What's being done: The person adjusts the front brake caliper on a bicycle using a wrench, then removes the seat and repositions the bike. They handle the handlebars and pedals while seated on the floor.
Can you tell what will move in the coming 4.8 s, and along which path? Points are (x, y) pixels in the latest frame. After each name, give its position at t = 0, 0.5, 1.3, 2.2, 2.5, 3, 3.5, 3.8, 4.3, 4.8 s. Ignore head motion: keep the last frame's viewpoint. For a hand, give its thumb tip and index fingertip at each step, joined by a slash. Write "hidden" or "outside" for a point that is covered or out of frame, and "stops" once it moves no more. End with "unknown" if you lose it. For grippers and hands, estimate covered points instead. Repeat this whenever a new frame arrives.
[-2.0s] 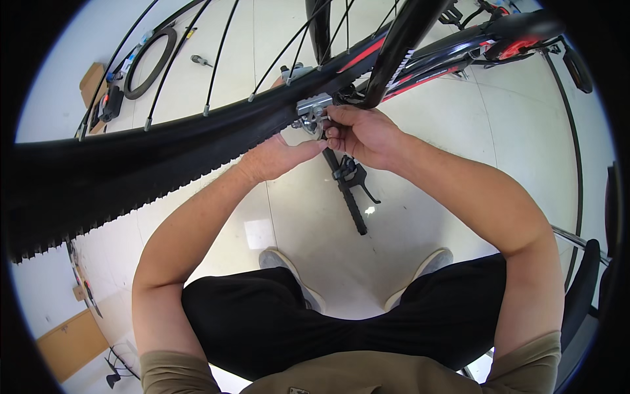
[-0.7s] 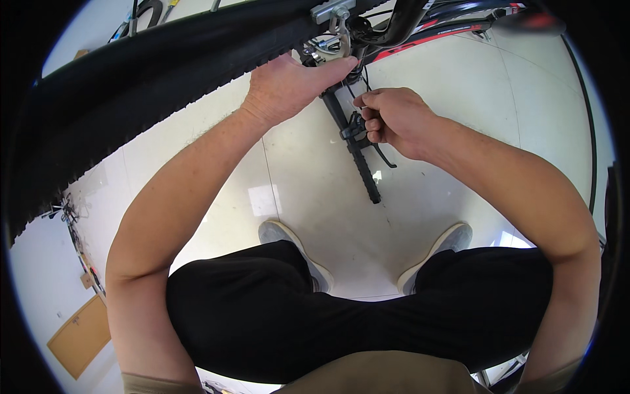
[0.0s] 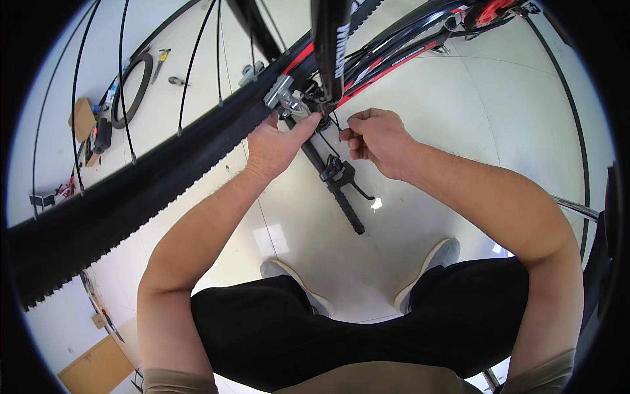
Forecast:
silver front brake caliper: (287, 100) (280, 103) (303, 100) (302, 96) (303, 94) (299, 98) (305, 100) (309, 99) (311, 99) (311, 94)
thin black brake cable: (337, 122) (337, 99) (334, 119) (342, 118) (335, 118) (334, 119) (332, 121) (329, 122) stops
left hand: (317, 114)/(292, 87) (314, 116)/(286, 85) (319, 120)/(295, 83) (284, 107)/(277, 85) (289, 113)/(281, 83) (290, 114)/(285, 108) (288, 110)/(286, 97) (291, 110)/(286, 98) (294, 111)/(286, 94) (295, 112)/(289, 103)
right hand: (351, 122)/(348, 124) (345, 88)/(345, 94) (318, 75)/(327, 83) (319, 79)/(323, 84) (318, 78)/(323, 85) (322, 74)/(330, 87) stops

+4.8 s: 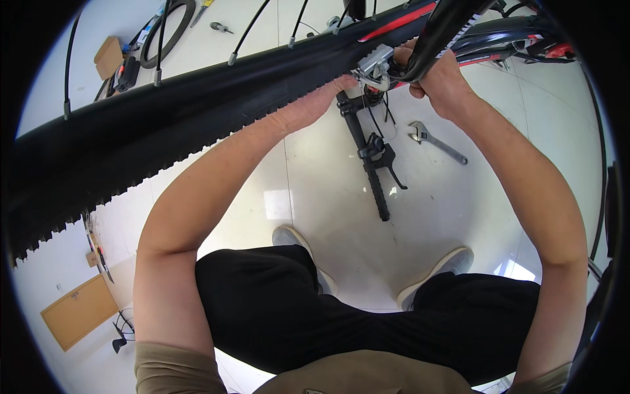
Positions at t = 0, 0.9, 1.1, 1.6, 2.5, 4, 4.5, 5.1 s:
silver front brake caliper: (375, 67) (379, 68) (375, 68) (381, 64) (359, 70) (374, 65) (385, 66) (384, 69)
left hand: (354, 81)/(347, 71) (362, 78)/(351, 65) (354, 77)/(347, 64) (357, 78)/(353, 53) (341, 72)/(330, 60) (368, 70)/(375, 90) (373, 73)/(384, 88) (372, 74)/(382, 88)
right hand: (395, 50)/(400, 63) (401, 45)/(403, 61) (395, 45)/(401, 57) (408, 33)/(408, 47) (398, 44)/(393, 50) (400, 52)/(396, 56) (407, 55)/(400, 58) (415, 63)/(400, 58)

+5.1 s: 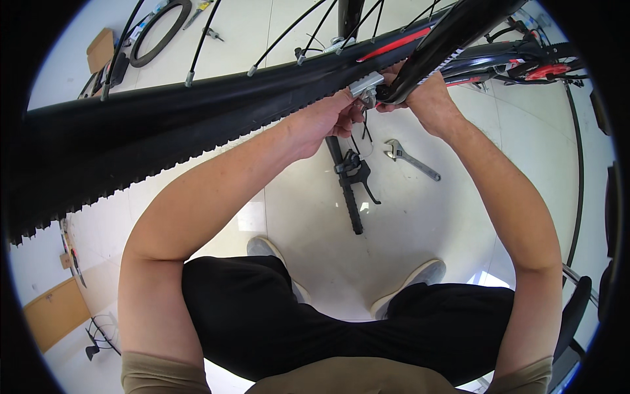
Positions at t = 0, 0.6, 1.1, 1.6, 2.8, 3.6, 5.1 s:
silver front brake caliper: (366, 89) (367, 89) (364, 89) (364, 90) (337, 95) (319, 102) (310, 105)
thin black brake cable: (365, 122) (364, 123) (365, 121) (365, 123) (381, 117) (375, 83) (357, 82)
left hand: (354, 93)/(362, 107) (355, 92)/(363, 108) (351, 96)/(362, 108) (353, 95)/(361, 107) (335, 96)/(345, 103) (319, 102)/(322, 100) (317, 101)/(325, 103)
right hand: (396, 84)/(382, 80) (388, 81)/(382, 77) (382, 80)/(379, 81) (384, 86)/(375, 82) (393, 80)/(384, 78) (381, 77)/(371, 76) (367, 81)/(359, 76)

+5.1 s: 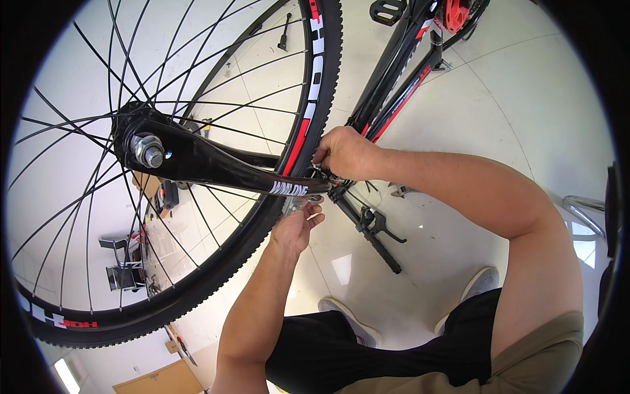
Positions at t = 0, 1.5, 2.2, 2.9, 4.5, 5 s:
silver front brake caliper: (298, 203) (297, 203) (295, 202) (294, 201) (304, 196) (306, 190)
left hand: (306, 194)/(313, 191) (303, 196)/(309, 191) (302, 196)/(309, 190) (301, 194)/(308, 192) (305, 195)/(309, 191) (283, 185)/(286, 179)
right hand: (326, 163)/(319, 161) (330, 147)/(319, 139) (343, 152)/(322, 142) (325, 167)/(320, 169) (322, 164)/(324, 160) (335, 214)/(341, 166)

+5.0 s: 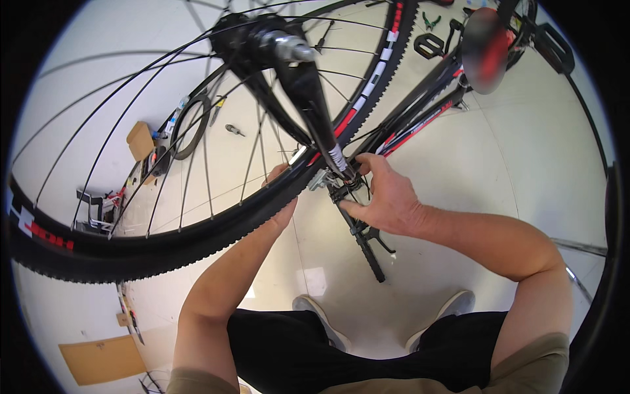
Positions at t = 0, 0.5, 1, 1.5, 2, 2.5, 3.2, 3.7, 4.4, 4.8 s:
silver front brake caliper: (321, 178) (331, 178) (329, 178) (328, 177) (329, 177) (336, 175) (340, 174) stops
left hand: (297, 170)/(299, 166) (299, 137)/(305, 136) (302, 148)/(309, 151) (308, 150)/(315, 145) (306, 160)/(312, 141) (298, 158)/(303, 144) (311, 151)/(316, 135) (304, 145)/(313, 134) (307, 147)/(319, 144) (309, 142)/(324, 148)
right hand: (349, 204)/(364, 163) (334, 188)/(350, 163) (336, 186)/(346, 173) (334, 187)/(340, 178) (338, 191)/(345, 177) (342, 189)/(349, 167) (343, 181)/(341, 173) (348, 180)/(351, 172) (350, 178)/(358, 160) (349, 180)/(357, 156)

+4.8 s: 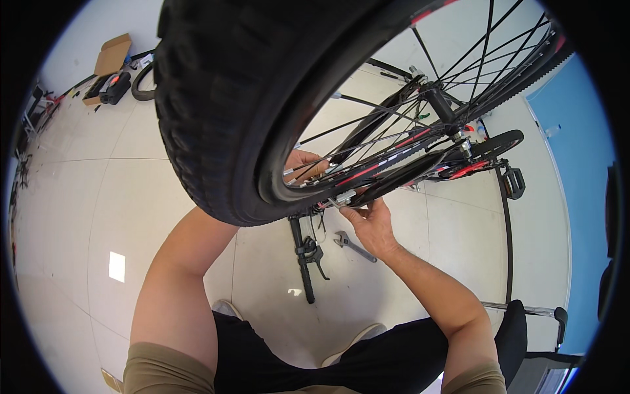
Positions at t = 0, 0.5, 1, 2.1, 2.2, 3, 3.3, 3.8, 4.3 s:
silver front brake caliper: (342, 199) (345, 197) (344, 197) (343, 198) (343, 198) (344, 197) (345, 198) (343, 197) (326, 194)
left hand: (329, 162)/(329, 171) (336, 162)/(325, 164) (340, 173)/(333, 160) (323, 160)/(321, 162) (323, 160)/(321, 162) (325, 159)/(325, 162) (323, 158)/(323, 161) (317, 158)/(319, 162) (311, 149)/(315, 160)
right hand: (344, 207)/(356, 192) (344, 206)/(358, 193) (345, 206)/(358, 192) (361, 210)/(346, 196) (363, 208)/(348, 196) (345, 205)/(344, 198) (344, 206)/(344, 199) (337, 207)/(348, 199) (331, 208)/(344, 196)

